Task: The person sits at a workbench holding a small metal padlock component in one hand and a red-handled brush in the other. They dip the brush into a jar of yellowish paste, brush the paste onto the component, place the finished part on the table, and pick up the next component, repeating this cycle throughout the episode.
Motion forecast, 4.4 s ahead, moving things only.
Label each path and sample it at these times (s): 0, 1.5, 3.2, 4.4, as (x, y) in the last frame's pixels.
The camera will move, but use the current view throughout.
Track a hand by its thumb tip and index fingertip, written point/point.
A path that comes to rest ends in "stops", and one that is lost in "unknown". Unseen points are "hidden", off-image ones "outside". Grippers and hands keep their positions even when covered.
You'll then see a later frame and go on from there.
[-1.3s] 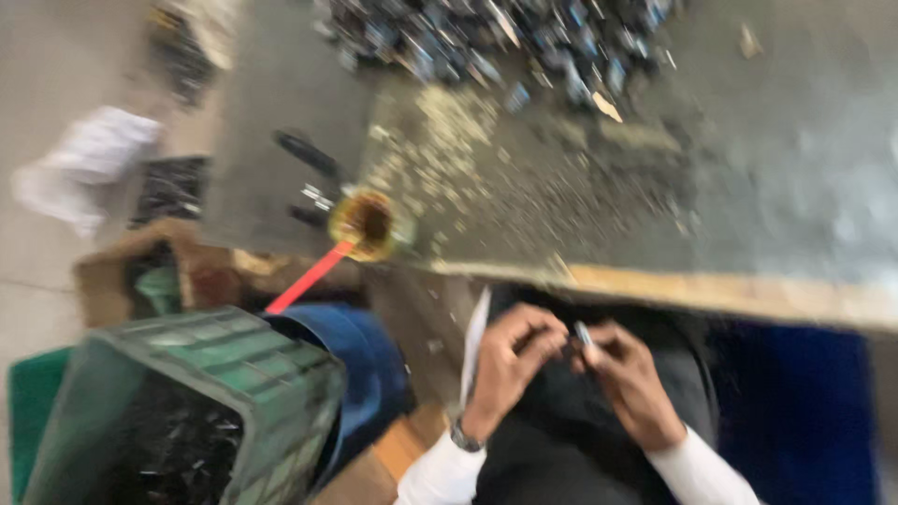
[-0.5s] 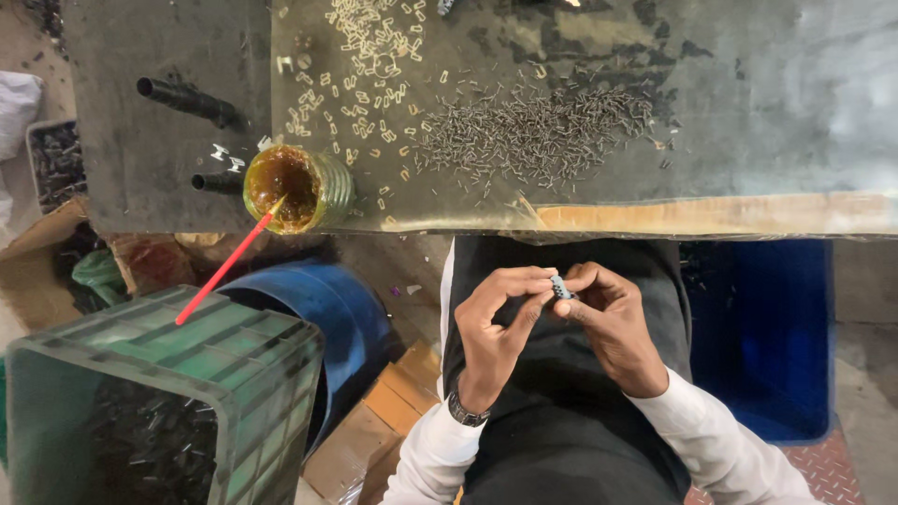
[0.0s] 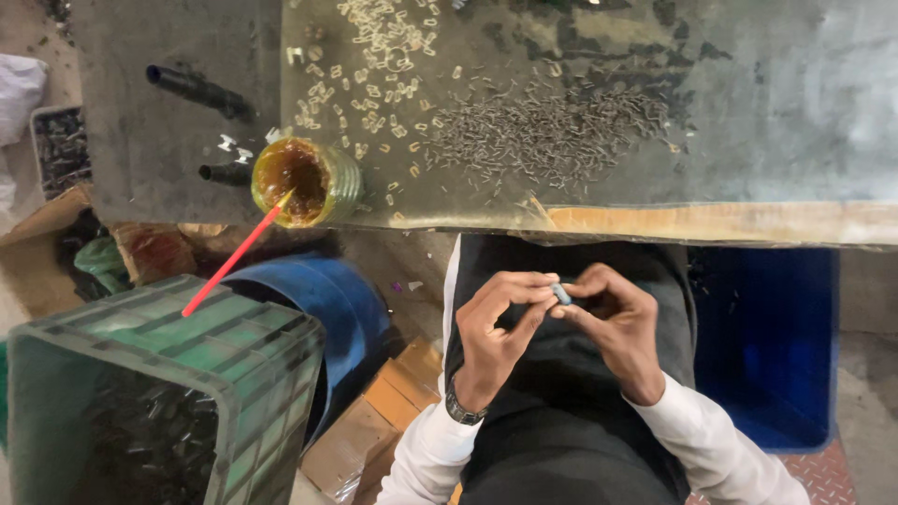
red-handled brush: (239, 254) (466, 293) (220, 244) (220, 244)
left hand: (550, 298)/(546, 291) (442, 302)/(438, 292) outside (490, 271)/(494, 277)
right hand: (556, 308)/(568, 296) (566, 299)/(557, 291) (615, 314)/(614, 290) (576, 299)/(556, 272)

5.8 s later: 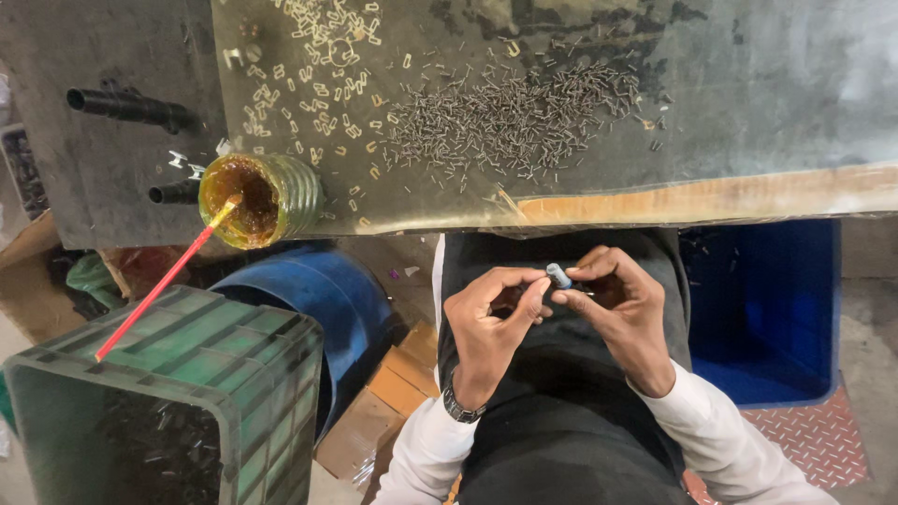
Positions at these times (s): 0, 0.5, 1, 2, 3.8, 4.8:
red-handled brush: (167, 278) (167, 278) (147, 293) (466, 295) (181, 285) (181, 285)
metal lock cylinder with keys: (560, 278) (562, 289) (521, 308) (563, 288) hidden hidden
left hand: (545, 286)/(540, 274) (529, 286)/(525, 279) (167, 277)/(162, 265) (428, 293)/(441, 289) outside (564, 408)/(581, 416)
right hand: (559, 295)/(574, 277) (571, 305)/(577, 289) (532, 323)/(535, 309) (573, 301)/(577, 294) (600, 277)/(601, 256) (582, 292)/(556, 295)

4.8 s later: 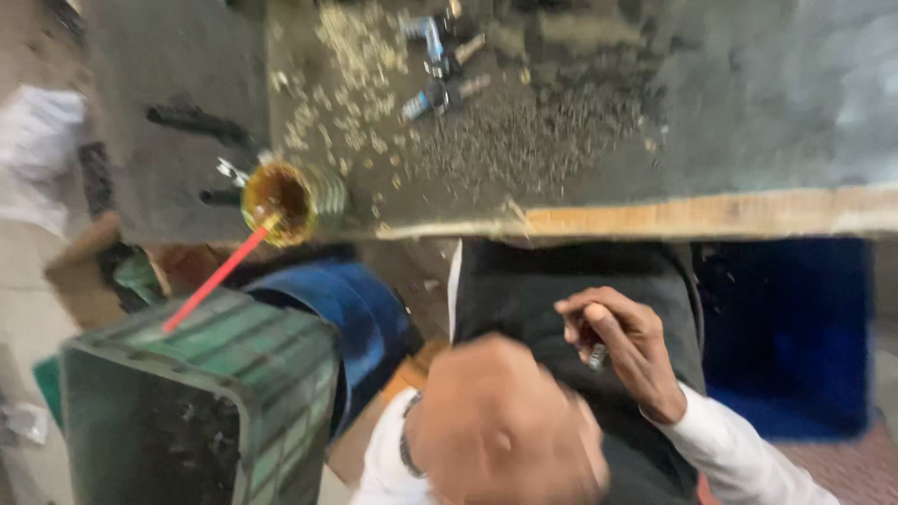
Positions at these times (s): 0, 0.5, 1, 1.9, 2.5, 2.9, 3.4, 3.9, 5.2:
red-handled brush: (220, 274) (220, 274) (220, 274) (220, 274) (220, 274) (220, 274) (220, 274) (220, 274) (265, 307)
metal lock cylinder with keys: (595, 351) (582, 322) (571, 298) (579, 280) (576, 293) (569, 297) (568, 294) (568, 293) (534, 300)
left hand: (558, 407)/(571, 411) (577, 338)/(582, 320) (440, 228)/(415, 195) (526, 283)/(521, 267) (556, 295)/(549, 285) (555, 291)/(548, 283) (555, 296)/(546, 287) (556, 297)/(545, 290) (237, 330)/(253, 312)
right hand: (590, 306)/(565, 308) (576, 319)/(571, 278) (572, 311)/(574, 283) (588, 289)/(560, 285) (581, 305)/(573, 290) (582, 299)/(566, 295) (574, 307)/(572, 298) (571, 306)/(575, 296) (541, 312)/(534, 298)

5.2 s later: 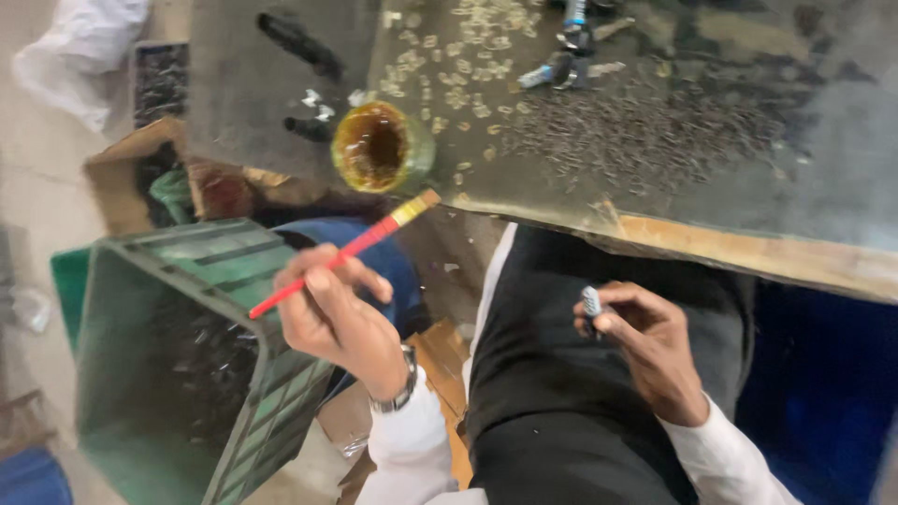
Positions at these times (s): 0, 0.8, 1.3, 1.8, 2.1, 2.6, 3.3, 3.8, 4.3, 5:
red-handled brush: (345, 254) (526, 286) (528, 281) (302, 190) stops
metal lock cylinder with keys: (592, 307) (616, 304) (616, 303) hidden hidden hidden hidden hidden hidden hidden
metal lock cylinder with keys: (553, 73) (553, 73) (553, 73) (553, 73) (553, 73) (587, 173) (626, 287) (622, 300) (612, 317) (660, 336)
left hand: (311, 270)/(327, 257) (493, 278)/(493, 274) (503, 273)/(502, 268) (357, 226)/(357, 236) (520, 136)/(525, 115) (543, 39)/(531, 14) (618, 306)/(625, 285) (613, 311)/(624, 306) (607, 347)/(607, 337) (649, 339)/(668, 340)
right hand: (597, 320)/(591, 305) (626, 316)/(617, 303) (627, 315)/(620, 300) (825, 301)/(869, 285) (712, 298)/(715, 290) (631, 335)/(628, 313) (642, 290)/(625, 285) (627, 285)/(620, 291) (627, 315)/(609, 300) (640, 320)/(641, 312)

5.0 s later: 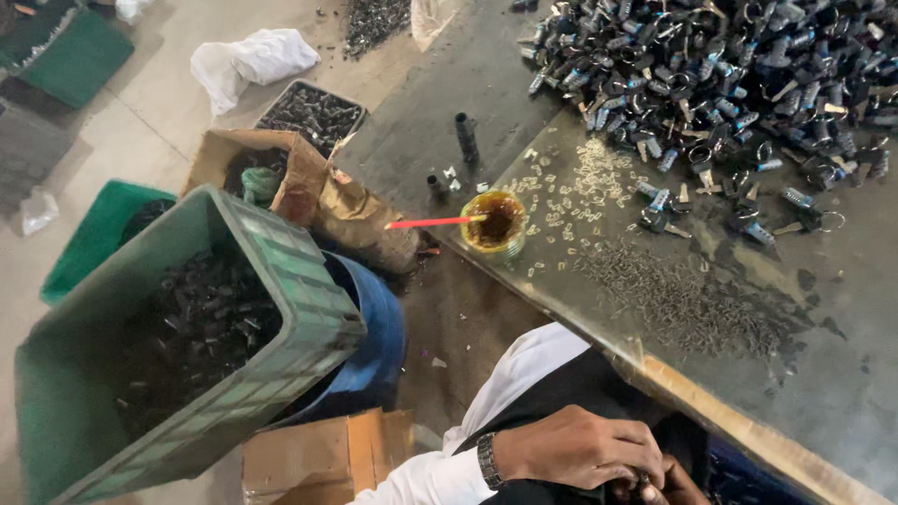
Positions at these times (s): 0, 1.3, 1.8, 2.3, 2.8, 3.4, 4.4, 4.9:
red-handled brush: (435, 222) (435, 222) (435, 222) (435, 222) (435, 222) (435, 222) (419, 232) (405, 236)
metal lock cylinder with keys: (638, 481) (636, 459) (639, 449) (642, 455) (636, 464) (632, 471) (624, 461) (613, 454)
left hand: (630, 478)/(648, 483) (596, 351)/(602, 321) (568, 336)/(580, 336) (630, 445)/(626, 420) (631, 453)/(623, 425) (635, 465)/(636, 447) (417, 223)/(416, 225) (398, 228)/(400, 230)
right hand: (624, 461)/(626, 457) (636, 475)/(629, 456) (629, 460)/(637, 458) (632, 466)/(632, 458) (643, 477)/(622, 468) (622, 483)/(621, 474) (626, 475)/(620, 447) (616, 468)/(610, 444)

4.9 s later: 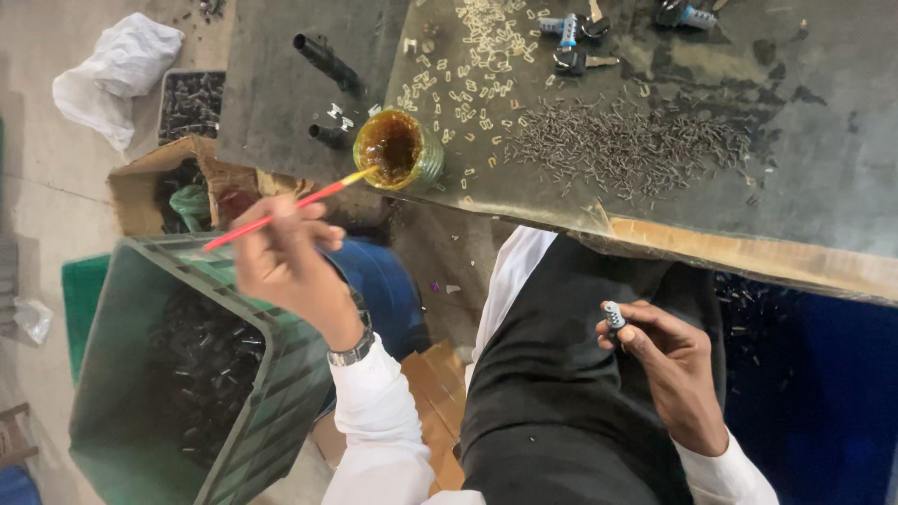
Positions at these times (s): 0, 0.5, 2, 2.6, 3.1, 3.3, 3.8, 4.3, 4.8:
red-handled brush: (290, 208) (387, 233) (303, 233) (329, 202) stops
metal lock cylinder with keys: (615, 318) (610, 317) (753, 308) hidden hidden hidden hidden hidden hidden
metal lock cylinder with keys: (568, 45) (568, 45) (568, 45) (568, 45) (571, 29) (573, 58) (648, 363) (682, 348) (665, 333)
left hand: (280, 202)/(288, 202) (353, 231)/(369, 234) (289, 222)/(294, 228) (568, 73)/(541, 82) (582, 19)/(556, 26) (583, 63)/(567, 65) (669, 267)/(669, 229) (635, 281)/(642, 270) (642, 315)/(639, 306)
right hand: (621, 330)/(609, 310) (619, 330)/(606, 313) (757, 325)/(755, 313) (745, 323)/(759, 299) (669, 351)/(670, 323) (714, 372)/(727, 334) (633, 371)/(624, 367) (677, 364)/(674, 342) (687, 336)/(655, 312)

